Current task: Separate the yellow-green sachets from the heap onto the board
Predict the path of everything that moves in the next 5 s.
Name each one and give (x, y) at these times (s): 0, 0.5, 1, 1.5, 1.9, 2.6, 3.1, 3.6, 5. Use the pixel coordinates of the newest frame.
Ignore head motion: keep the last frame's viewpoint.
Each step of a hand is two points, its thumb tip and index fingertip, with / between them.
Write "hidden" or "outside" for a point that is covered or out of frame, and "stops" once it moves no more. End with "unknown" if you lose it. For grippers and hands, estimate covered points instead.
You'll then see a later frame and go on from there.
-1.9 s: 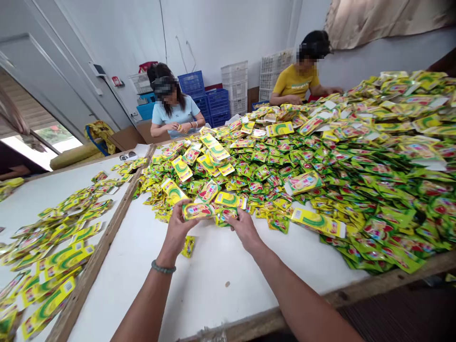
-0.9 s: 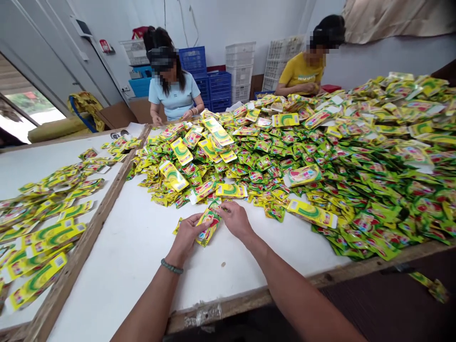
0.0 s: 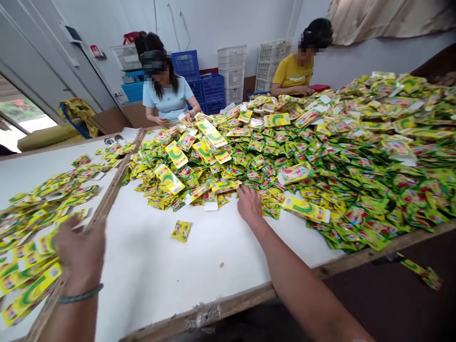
yellow-green carton sleeve: (169, 179) (169, 179) (169, 179) (169, 179) (169, 179) (179, 209) (188, 213) (194, 229) (114, 224)
small green sachet: hidden hidden (193, 218) (202, 217) (203, 227) (209, 221) (211, 217) (210, 214) hidden
small yellow sachet: hidden (223, 209) (216, 216) (211, 217) (209, 224) (214, 217) (216, 214) (217, 210) hidden
left hand: (115, 218)/(105, 214) (178, 208)/(180, 206) (189, 219)/(187, 214) (202, 220)/(198, 214) (202, 219)/(204, 218) (183, 221)/(182, 204) (189, 224)/(181, 205) (194, 230)/(195, 221) (130, 222)/(116, 216)
right hand: (242, 198)/(237, 190) (225, 204)/(223, 203) (214, 216)/(212, 216) (212, 217)/(210, 214) (208, 222)/(209, 220) (209, 218)/(212, 213) (209, 215)/(209, 210) (212, 212)/(212, 207) (217, 207)/(215, 202)

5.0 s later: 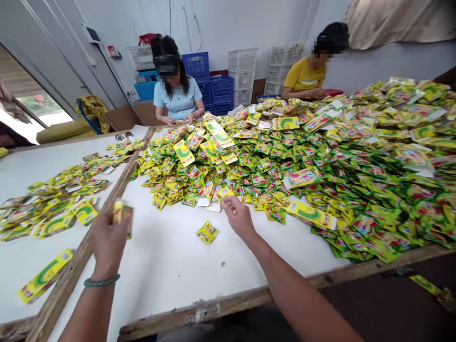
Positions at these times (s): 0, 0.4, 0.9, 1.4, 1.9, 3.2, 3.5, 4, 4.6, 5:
small yellow sachet: (207, 233) (201, 233) (210, 223) (209, 220) (203, 220) hidden hidden hidden hidden hidden
yellow-green carton sleeve: (123, 217) (122, 206) (122, 206) (122, 206) (122, 206) (87, 219) (77, 223) stops
yellow-green carton sleeve: (206, 194) (206, 194) (206, 194) (206, 194) (206, 194) (206, 194) (210, 192) (211, 223) (212, 225) (201, 232)
left hand: (137, 215)/(124, 209) (189, 208)/(194, 199) (187, 208)/(191, 201) (189, 213)/(191, 210) (209, 224)/(207, 216) unknown
right hand: (221, 206)/(219, 202) (208, 239)/(203, 222) (212, 221)/(212, 216) (210, 216)/(212, 213) (206, 217)/(208, 214) (238, 193)/(239, 196) (231, 197)/(233, 196) (224, 204)/(228, 205) (226, 201)/(227, 201) (215, 217)/(215, 215)

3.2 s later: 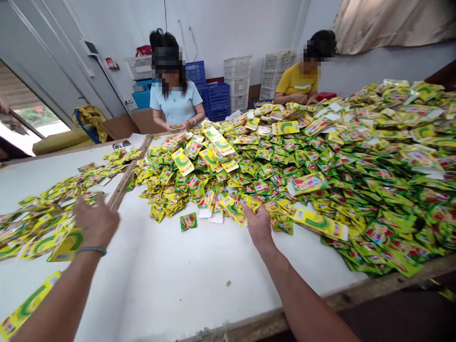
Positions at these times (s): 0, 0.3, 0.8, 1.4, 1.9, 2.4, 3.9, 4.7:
yellow-green carton sleeve: (80, 238) (69, 243) stops
yellow-green carton sleeve: (207, 204) (213, 201) (215, 237) (216, 238) (205, 247) (204, 247) (75, 231) hidden
small yellow sachet: hidden hidden (202, 286) (202, 286) (202, 286) (202, 286) (202, 286) (210, 242)
right hand: (243, 203)/(244, 206) (236, 207)/(237, 205) (228, 215)/(232, 215) (230, 212)/(231, 211) (219, 229)/(218, 227) (213, 229)/(213, 225) (222, 219)/(221, 216) (208, 242)/(216, 240)

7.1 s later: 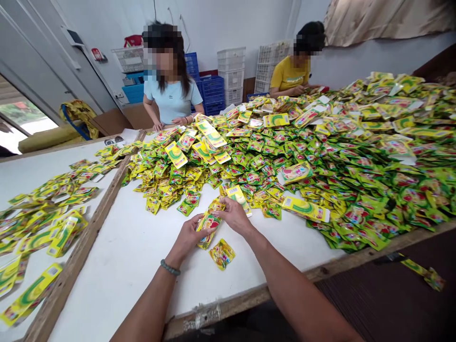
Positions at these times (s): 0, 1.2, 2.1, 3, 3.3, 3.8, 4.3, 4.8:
yellow-green carton sleeve: (238, 199) (227, 197) (182, 226) (193, 228) (190, 235) (186, 227) stops
small yellow sachet: hidden hidden hidden (210, 202) (210, 202) (208, 207) (203, 211) (199, 215)
left hand: (213, 229)/(210, 218) (83, 219)/(11, 218) (182, 226)/(180, 225) (192, 227)/(194, 220) (191, 231)/(193, 224) (186, 226)/(185, 220) stops
right hand: (215, 210)/(216, 207) (227, 209)/(232, 191) (201, 204)/(195, 204) (207, 210)/(207, 207) (204, 225)/(201, 218) (207, 209)/(208, 202) (200, 213)/(204, 211) (198, 215)/(199, 212)

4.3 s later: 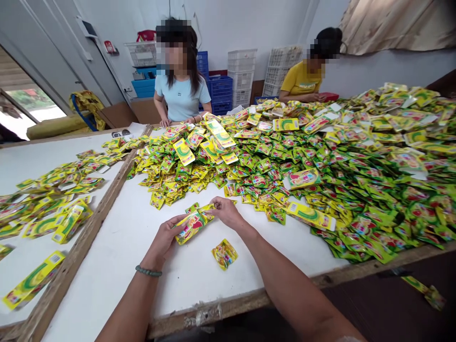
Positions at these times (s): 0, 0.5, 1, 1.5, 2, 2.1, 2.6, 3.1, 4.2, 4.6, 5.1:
small yellow sachet: (224, 254) (224, 254) (224, 254) (224, 254) (224, 254) (224, 254) (224, 254) (224, 254) (210, 210) stops
yellow-green carton sleeve: (192, 225) (191, 227) (189, 228) (149, 219) (70, 220) (70, 220) (70, 220) hidden hidden hidden hidden
small green sachet: (192, 208) (192, 208) (192, 208) (192, 208) (200, 210) (197, 209) (196, 228) (199, 226) (209, 230) (213, 231) (211, 214)
small yellow sachet: hidden (229, 204) (229, 204) (225, 202) (222, 207) (221, 209) (209, 223) (207, 226) hidden hidden (220, 208)
yellow-green carton sleeve: (311, 215) (311, 215) (311, 215) (311, 215) (311, 215) (311, 215) (311, 215) (311, 215) (230, 225) (205, 229) (200, 224)
left hand: (191, 223)/(192, 215) (191, 223)/(193, 217) (193, 219)/(191, 213) (149, 212)/(144, 208) (200, 220)/(204, 208) (198, 215)/(200, 207) (204, 217)/(202, 223) (207, 226)/(206, 215) (207, 214)/(210, 216) (202, 223)/(207, 219) (200, 218)/(198, 215)
right hand: (205, 211)/(210, 209) (203, 213)/(204, 209) (197, 213)/(197, 201) (225, 198)/(221, 197) (222, 208)/(225, 201) (220, 210)/(223, 206) (204, 217)/(206, 220) (202, 216)/(203, 215) unknown

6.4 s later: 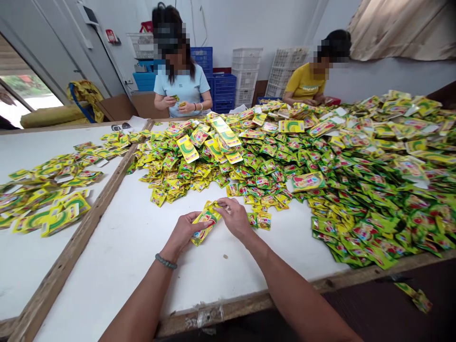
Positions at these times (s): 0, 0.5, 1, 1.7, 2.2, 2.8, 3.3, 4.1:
small yellow sachet: (211, 208) (211, 208) (211, 208) (202, 212) (216, 230) (233, 207) (233, 201) (233, 203)
yellow-green carton sleeve: (204, 224) (201, 232) (60, 232) hidden hidden hidden hidden hidden
small green sachet: (252, 219) (252, 219) (240, 223) (222, 230) (220, 224) (243, 201) (243, 197) (240, 204)
yellow-green carton sleeve: (225, 132) (225, 132) (225, 132) (225, 132) (225, 132) (225, 132) (225, 135) (211, 207)
left hand: (211, 223)/(210, 217) (211, 224)/(210, 220) (118, 205)/(96, 200) (207, 210)/(198, 205) (219, 225)/(215, 226) (228, 191)/(227, 185) (231, 140)/(236, 137) (216, 208)/(209, 203)
right hand: (214, 209)/(213, 204) (204, 218)/(203, 217) (235, 231)/(240, 220) (216, 234)/(221, 225) (219, 225)/(219, 220) (232, 205)/(236, 207) (233, 204)/(232, 204) (230, 205)/(227, 202)

